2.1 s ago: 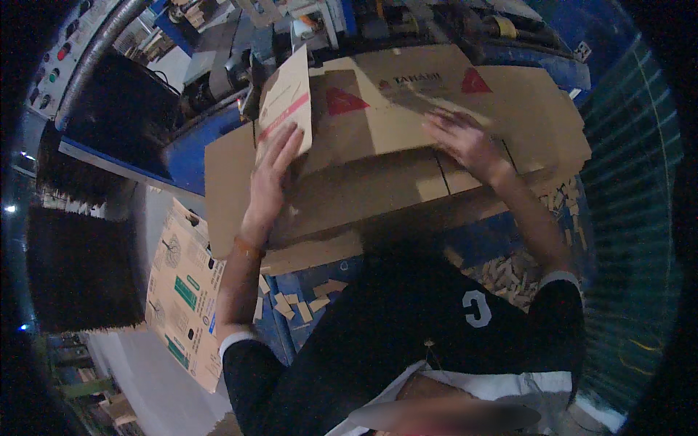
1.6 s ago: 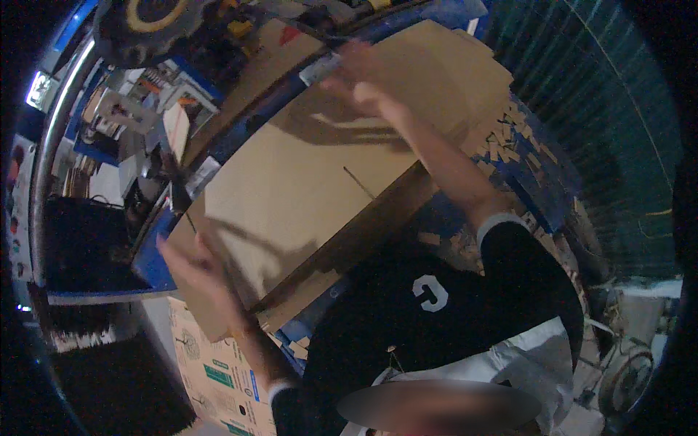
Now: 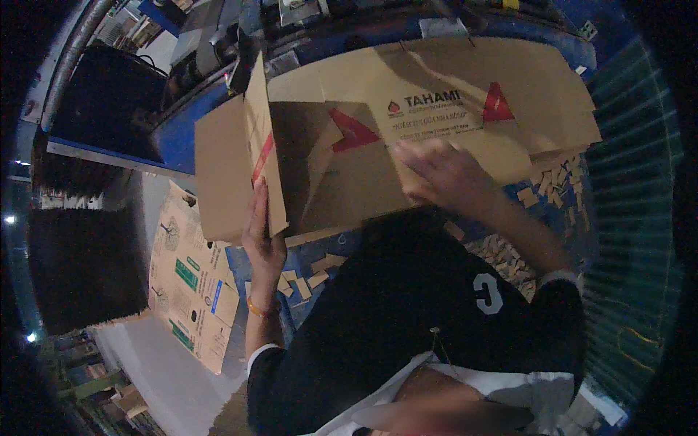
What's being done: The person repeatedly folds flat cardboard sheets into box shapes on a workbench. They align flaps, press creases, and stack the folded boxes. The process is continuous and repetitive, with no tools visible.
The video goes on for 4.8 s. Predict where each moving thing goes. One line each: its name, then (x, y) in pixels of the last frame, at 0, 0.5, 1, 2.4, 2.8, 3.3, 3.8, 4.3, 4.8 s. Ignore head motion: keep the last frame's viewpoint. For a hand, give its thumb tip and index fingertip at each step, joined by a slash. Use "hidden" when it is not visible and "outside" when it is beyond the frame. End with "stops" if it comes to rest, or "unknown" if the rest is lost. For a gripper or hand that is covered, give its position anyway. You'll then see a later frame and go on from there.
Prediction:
printed brown cardboard box blank: (387, 136) (376, 147) (394, 122) (364, 57) outside hidden hidden hidden hidden
printed brown cardboard box blank: (221, 174) (221, 174) (221, 174) (221, 174) (221, 174) (413, 115) (399, 124) (388, 136) (369, 59)
left hand: (274, 219)/(273, 183) (283, 223)/(298, 186) (279, 219)/(279, 180) (264, 122)/(272, 91) (228, 129)/(194, 112) (201, 214)/(181, 229) (210, 214)/(205, 204) (308, 219)/(325, 189) (270, 114)/(274, 78)
right hand: (409, 192)/(396, 153) (334, 72)/(327, 55) (316, 150)/(313, 131) (400, 103)/(389, 61) (414, 45)/(422, 26) (565, 114)/(577, 119) (592, 123)/(608, 113) (448, 206)/(432, 192) (418, 98)/(410, 62)

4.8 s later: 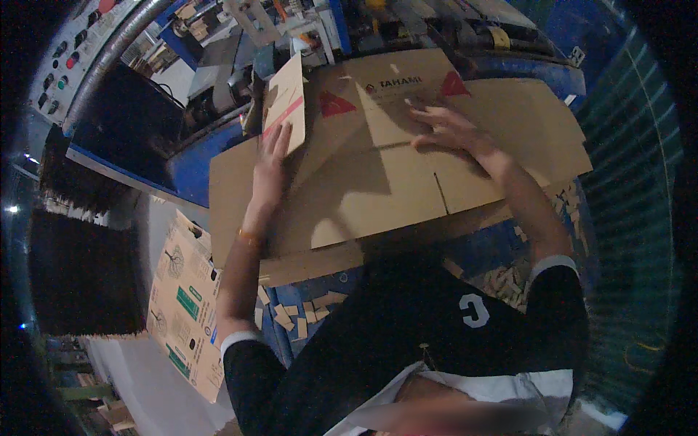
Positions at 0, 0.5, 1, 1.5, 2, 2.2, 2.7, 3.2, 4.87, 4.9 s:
printed brown cardboard box blank: (371, 107) (388, 30) hidden hidden hidden hidden hidden hidden hidden hidden
printed brown cardboard box blank: (387, 194) (387, 194) (446, 159) (409, 158) (387, 183) (387, 180) (383, 176) (371, 102) hidden hidden
printed brown cardboard box blank: hidden hidden hidden (235, 209) (235, 209) (235, 209) (235, 209) (235, 209) (390, 175) (392, 174)
left hand: (280, 156)/(286, 123) (247, 182)/(207, 173) (215, 241)/(190, 253) (217, 234)/(190, 258) (263, 250)/(252, 240) (293, 251)/(295, 226) (302, 248)/(319, 226) (286, 149)/(288, 123) (195, 266)/(195, 255) (195, 262)/(195, 250)
right hand: (416, 143)/(408, 109) (497, 121)/(510, 110) (572, 143)/(579, 142) (587, 95)/(591, 91) (446, 234)/(432, 224) (442, 236)/(431, 226) (442, 233)/(430, 211) (421, 135)/(412, 104) (422, 250)/(411, 231) (423, 249)/(413, 229)

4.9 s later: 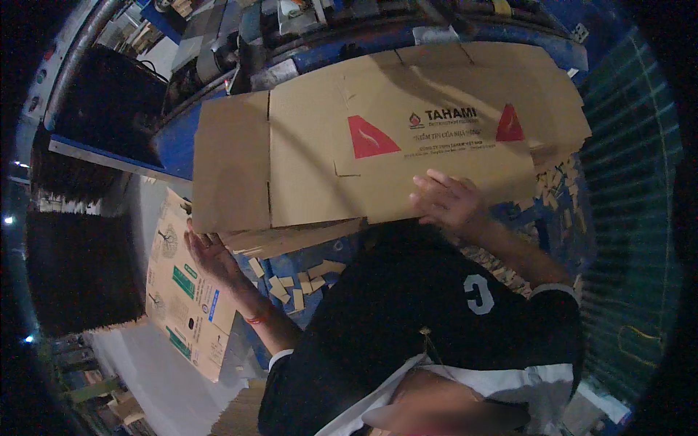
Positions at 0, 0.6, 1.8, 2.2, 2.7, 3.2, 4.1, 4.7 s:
printed brown cardboard box blank: (389, 140) (383, 124) (371, 119) (360, 82) (385, 4) hidden hidden hidden
printed brown cardboard box blank: hidden (226, 174) (226, 174) (226, 174) (226, 174) (411, 134) (384, 146) (377, 122)
left hand: (185, 243)/(185, 230) (306, 206)/(319, 180) unknown
right hand: (423, 219)/(412, 199) (400, 190)/(396, 169) (387, 178)/(372, 139) (377, 130)/(367, 100) (425, 78)/(426, 53) (553, 136)/(566, 132) (450, 207)/(434, 198) (429, 170)/(417, 137)

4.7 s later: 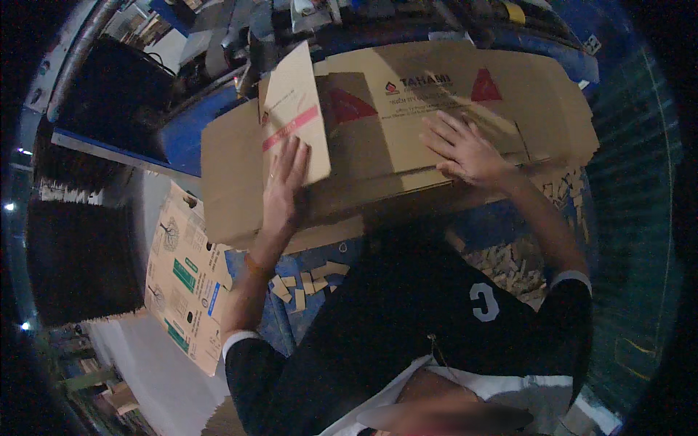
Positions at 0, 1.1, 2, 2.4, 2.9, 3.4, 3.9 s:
printed brown cardboard box blank: (231, 180) (414, 126) (413, 116) (395, 115) (396, 145) (383, 102) (370, 17)
left hand: (298, 180)/(306, 145) (226, 204)/(196, 225) (203, 194)/(164, 228) (196, 205)/(201, 193) (308, 219)/(317, 193) (302, 169)/(311, 139) (298, 94)/(273, 61)
right hand: (437, 171)/(426, 136) (548, 131)/(568, 129) (584, 93)/(598, 92) (598, 102)/(610, 96) (456, 215)/(444, 202) (448, 154)/(431, 139) (399, 61)/(403, 41)

